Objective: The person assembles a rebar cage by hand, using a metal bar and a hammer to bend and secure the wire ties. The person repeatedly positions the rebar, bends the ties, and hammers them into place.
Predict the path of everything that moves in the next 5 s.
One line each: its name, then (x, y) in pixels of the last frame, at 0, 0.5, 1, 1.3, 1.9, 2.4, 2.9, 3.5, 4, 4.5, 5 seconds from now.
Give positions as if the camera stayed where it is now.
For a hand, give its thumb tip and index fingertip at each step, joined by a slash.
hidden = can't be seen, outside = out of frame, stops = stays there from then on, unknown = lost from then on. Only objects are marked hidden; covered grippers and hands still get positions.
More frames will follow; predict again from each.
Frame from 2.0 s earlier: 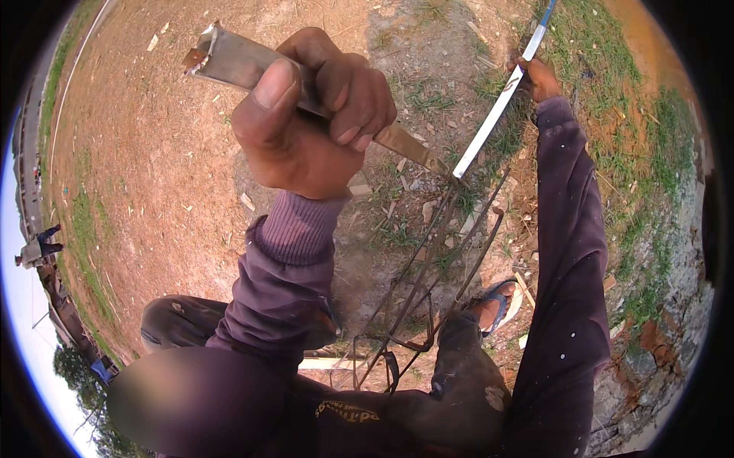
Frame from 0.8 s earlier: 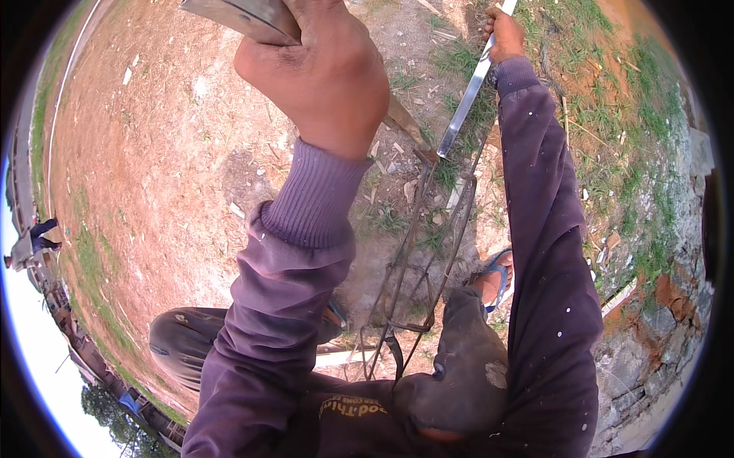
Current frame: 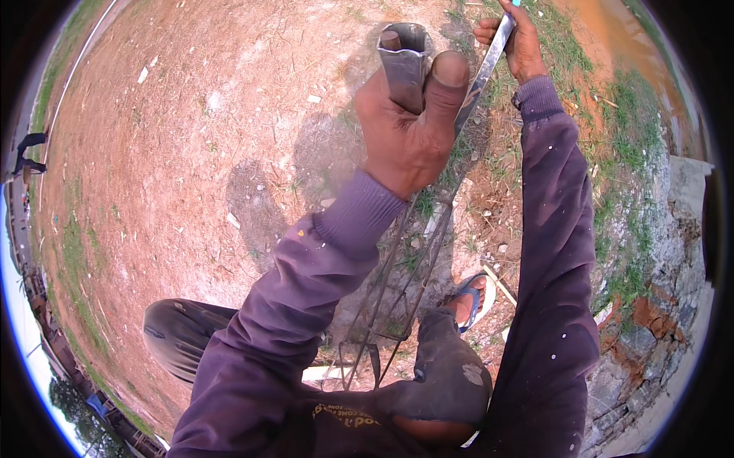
gray square metal tube: (407, 92) (407, 123) (409, 60) (415, 57) (467, 69) (412, 47) (397, 113) (410, 126) (357, 152) (394, 124) (438, 166)
blue and silver rebar bending bar: (495, 48) (509, 35) (519, 43) (509, 46) (537, 12) (516, 78) (366, 216) (386, 202) (652, 197) (626, 214) (620, 218)
left hand: (454, 65)/(434, 99) (374, 55)/(424, 97) (409, 60)/(439, 89) (422, 63)/(443, 91) (491, 73)/(478, 84) (421, 53)/(437, 95) (329, 27)/(379, 60) (322, 15)/(400, 53) (182, 108)/(278, 108) (111, 62)/(313, 47) (232, 135)/(402, 125)
right hand: (507, 1)/(491, 11) outside outside outside outside (570, 12)/(510, 36) (319, 291)/(379, 198) (358, 298)/(404, 194) unknown

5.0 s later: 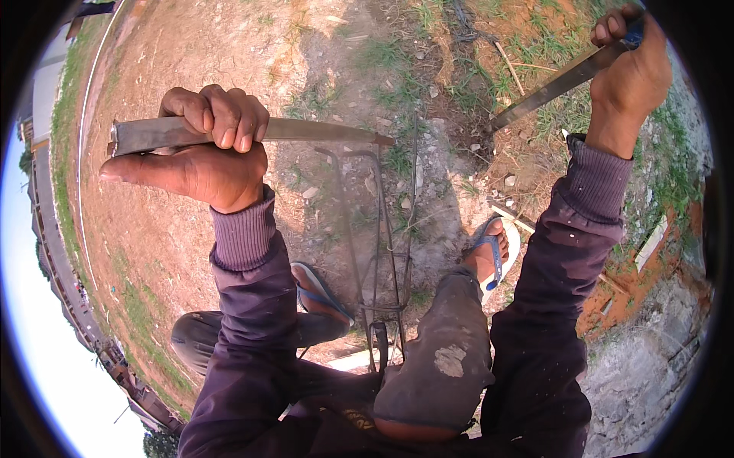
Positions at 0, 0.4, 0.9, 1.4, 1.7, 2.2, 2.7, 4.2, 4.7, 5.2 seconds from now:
gray square metal tube: (273, 129) (289, 141) (282, 144) (289, 145) (289, 143) (258, 146) (258, 145) (253, 73) (283, 38) (333, 18)
blue and silver rebar bending bar: (585, 71) (585, 73) (588, 75) (488, 38) (454, 37) (445, 42) (436, 53) (422, 53) (433, 8) outside
left hand: (105, 199)/(197, 127) (122, 220)/(215, 149) (114, 226)/(198, 151) (110, 232)/(203, 154) (111, 232)/(210, 152) (107, 231)/(215, 151) (104, 229)/(219, 149) (122, 152)/(262, 65) (142, 130)/(305, 37) outside/(395, 5)

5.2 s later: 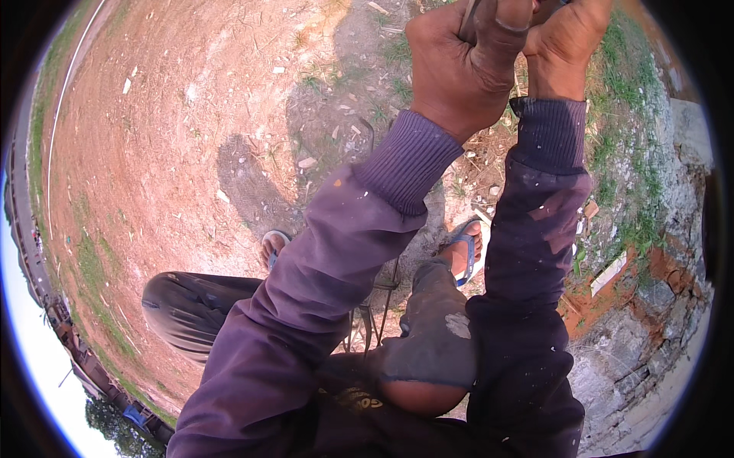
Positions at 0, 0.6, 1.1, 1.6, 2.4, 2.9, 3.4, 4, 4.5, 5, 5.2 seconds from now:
gray square metal tube: (470, 23) (485, 106) (375, 56) (387, 58) (540, 62) (471, 90) (329, 88) (246, 32) (195, 76) (128, 147) (114, 167)
blue and silver rebar bending bar: (545, 14) (595, 200) (556, 83) (565, 74) (580, 182) (524, 259) (628, 186) (598, 171) (519, 223) (530, 234) (512, 254)
long rebar cage: (373, 315) (373, 315) (373, 315) (373, 315) (373, 315) (373, 315) (373, 315) (373, 315) (336, 270) (344, 292) (329, 301)
left hand: (507, 2)/(501, 32) (625, 104)/(560, 85) (254, 48)/(370, 67) (226, 87)/(386, 67) (615, 98)/(546, 80) (622, 90)/(556, 63) (186, 108)/(319, 86) (52, 178)/(169, 41) unknown

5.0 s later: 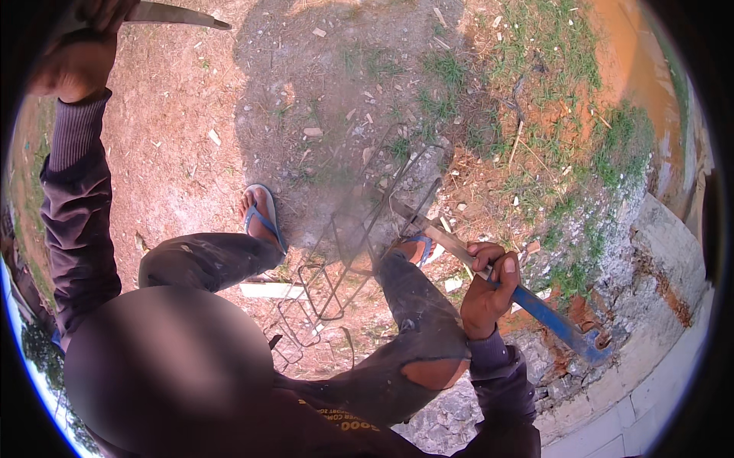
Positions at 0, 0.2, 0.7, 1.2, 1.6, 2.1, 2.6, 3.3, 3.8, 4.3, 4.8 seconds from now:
gray square metal tube: (149, 76) (120, 91) (211, 96) stops
blue and silver rebar bending bar: (493, 273) (479, 284) (453, 284) (428, 319) (452, 435) (259, 371) (257, 301) (391, 212) (291, 157) (286, 125) (279, 154)
long rebar cage: (338, 269) (321, 273) (296, 292) (309, 317) (325, 331) (348, 355) (355, 343) (355, 325) (348, 306) (348, 272) (339, 264)
right hand: (513, 259)/(499, 276) (490, 264)/(477, 279) (469, 263)/(451, 278) (433, 284)/(415, 281) (478, 445)/(458, 446) (274, 368)/(255, 370) (295, 299)/(281, 291) (401, 215)/(387, 212) (306, 191)/(304, 163) (305, 153)/(289, 147) (376, 178)/(394, 160)

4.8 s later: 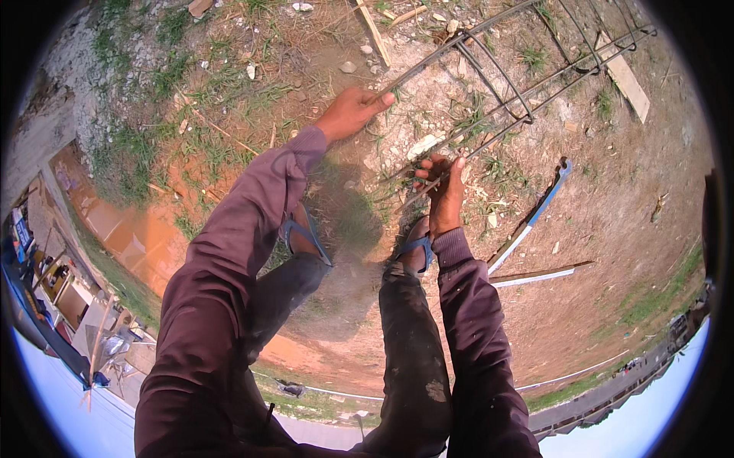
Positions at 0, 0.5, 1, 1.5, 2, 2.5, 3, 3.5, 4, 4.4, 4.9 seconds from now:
blue and silver rebar bending bar: (531, 222) (531, 222) (531, 222) (531, 222) (531, 222) (531, 222) (531, 222) (528, 226) (466, 229) (464, 239) (470, 228)
long rebar cage: (550, 52) (574, 39) (579, 44) (566, 40) (562, 38) (565, 39) (561, 36) (562, 35) (573, 60) (575, 59) (570, 54)
left hand: (393, 98)/(362, 119) (367, 176)/(362, 160) (388, 192)/(398, 190) (384, 191)/(397, 178) (376, 172)/(403, 180) (387, 194)/(397, 191) (435, 184)/(430, 154) (439, 169)/(425, 161) (460, 206)/(447, 192) (445, 202)/(439, 191) (445, 201)/(434, 182)
right hand: (469, 163)/(436, 158) (444, 178)/(412, 173) (420, 176)/(411, 173) (403, 183)/(413, 163) (409, 174)/(426, 158) (421, 169)/(430, 157) (517, 204)/(529, 205) (523, 230)/(516, 236) (459, 231)/(464, 233) (458, 240)/(458, 246) (463, 231)/(464, 237)

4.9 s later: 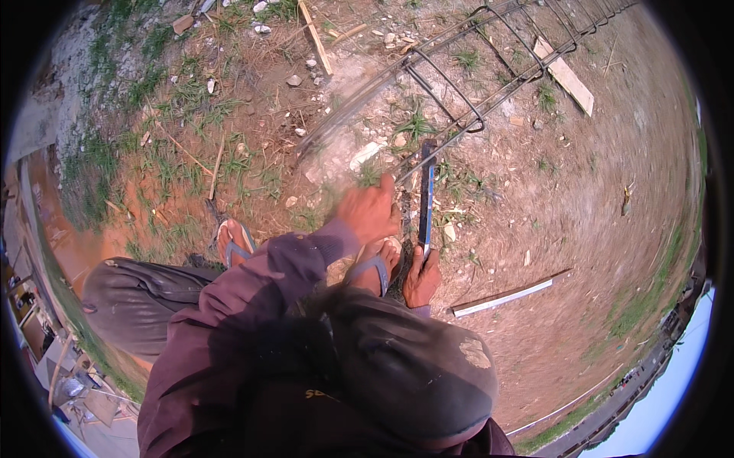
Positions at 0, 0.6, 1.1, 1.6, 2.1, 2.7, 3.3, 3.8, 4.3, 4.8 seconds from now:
blue and silver rebar bending bar: (427, 246) (550, 217) (548, 272) (462, 244) (462, 251) stops
long rebar cage: (502, 52) (496, 54) (503, 47) (506, 49) (514, 47) (518, 50) (488, 70) (496, 59) (497, 55) (513, 47)
left hand: (393, 210)/(380, 191) (408, 221)/(394, 201) (420, 223)/(403, 206) (392, 224)/(393, 181) (378, 202)/(368, 190) (380, 217)/(378, 195) (367, 185)/(365, 167) (350, 225)/(355, 211) (311, 195)/(316, 188) (310, 149)/(326, 151)
right hand: (418, 248)/(422, 258) (531, 217)/(554, 217) (528, 256)/(542, 276) (459, 207)/(451, 199) (447, 143)/(427, 161) (457, 153)/(433, 172) (444, 161)/(414, 154) (386, 213)/(396, 197) (348, 222)/(361, 213) (362, 248)/(377, 235)

